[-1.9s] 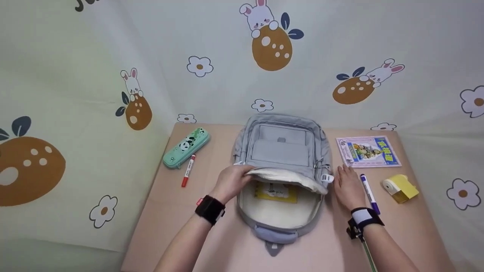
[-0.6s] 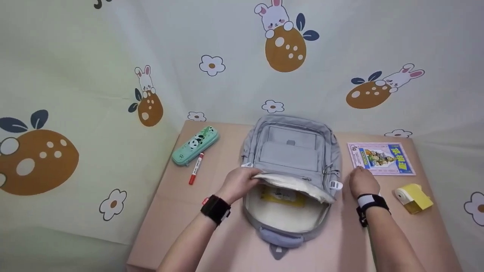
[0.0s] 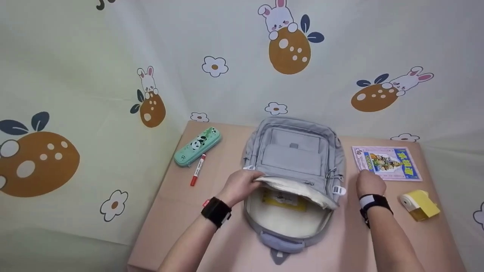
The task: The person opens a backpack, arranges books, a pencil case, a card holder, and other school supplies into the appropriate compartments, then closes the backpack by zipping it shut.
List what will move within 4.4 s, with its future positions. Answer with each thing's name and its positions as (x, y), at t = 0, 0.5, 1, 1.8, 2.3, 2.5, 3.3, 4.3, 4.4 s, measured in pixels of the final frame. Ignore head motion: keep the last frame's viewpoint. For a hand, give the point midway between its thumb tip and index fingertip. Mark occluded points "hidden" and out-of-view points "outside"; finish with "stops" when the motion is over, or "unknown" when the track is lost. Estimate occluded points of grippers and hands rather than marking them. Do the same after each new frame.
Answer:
pink illustrated book: (386, 163) (375, 160) (367, 173) (355, 193) (355, 199) (356, 199) stops

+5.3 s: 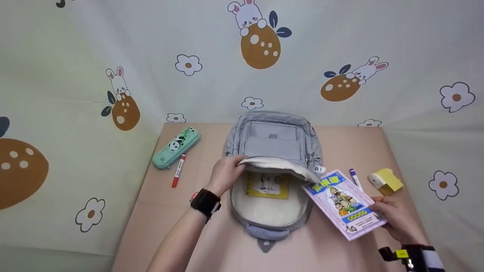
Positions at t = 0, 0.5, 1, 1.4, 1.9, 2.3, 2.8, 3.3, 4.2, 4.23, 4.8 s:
pink illustrated book: (344, 204) (291, 202) (268, 185) (267, 183) (267, 186) (267, 186) (267, 186) hidden hidden hidden hidden
left hand: (246, 164) (245, 163) (247, 164) (246, 164) (246, 165) (245, 166) (245, 169) (244, 182) (244, 205) (244, 206) (247, 209)
right hand: (364, 204) (311, 206) (283, 188) (279, 184) (306, 189) (321, 178) (304, 182) (305, 192) (302, 213) (302, 213) (296, 216)

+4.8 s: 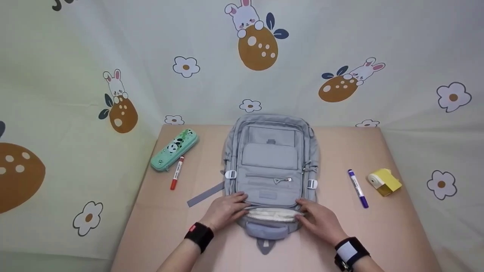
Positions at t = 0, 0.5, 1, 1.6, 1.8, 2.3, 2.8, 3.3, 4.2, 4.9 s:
left hand: (246, 211) (232, 185) (223, 171) (224, 172) (222, 172) (220, 180) (221, 184) (221, 183) (217, 199) (217, 199)
right hand: (295, 217) (291, 208) (242, 211) (243, 215) (243, 213) (243, 209) (243, 213) (253, 223) (255, 221) (272, 223)

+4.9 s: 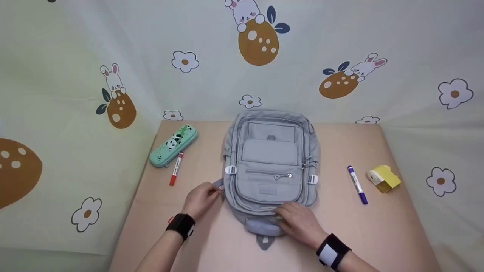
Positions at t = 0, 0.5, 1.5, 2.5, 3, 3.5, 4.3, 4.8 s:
left hand: (217, 195) (217, 198) (236, 222) (236, 223) (258, 229) (268, 227) (235, 210) (235, 210)
right hand: (272, 219) (275, 221) (277, 217) (297, 213) (296, 212) (297, 213) (297, 213) (281, 216)

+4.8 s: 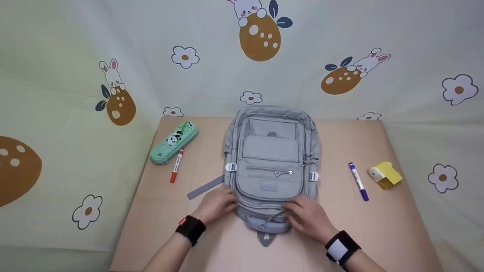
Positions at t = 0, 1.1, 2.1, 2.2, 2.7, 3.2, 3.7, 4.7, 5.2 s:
left hand: (236, 207) (235, 207) (258, 211) (266, 212) (282, 216) (280, 218) (280, 218) (294, 211) (292, 211)
right hand: (282, 213) (277, 218) (298, 216) (298, 216) (298, 216) (303, 215) (319, 202) (317, 201) (319, 191)

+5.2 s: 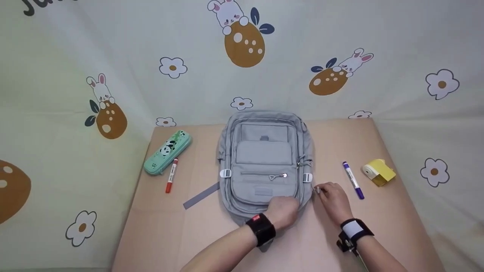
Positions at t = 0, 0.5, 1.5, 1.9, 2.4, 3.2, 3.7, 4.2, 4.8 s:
left hand: (288, 214) (289, 215) (298, 198) (298, 196) (300, 198) (287, 201) (269, 197) (270, 197) (299, 200)
right hand: (314, 192) (313, 183) (315, 181) (314, 169) (313, 169) (319, 168) (299, 169) (305, 167) (305, 167)

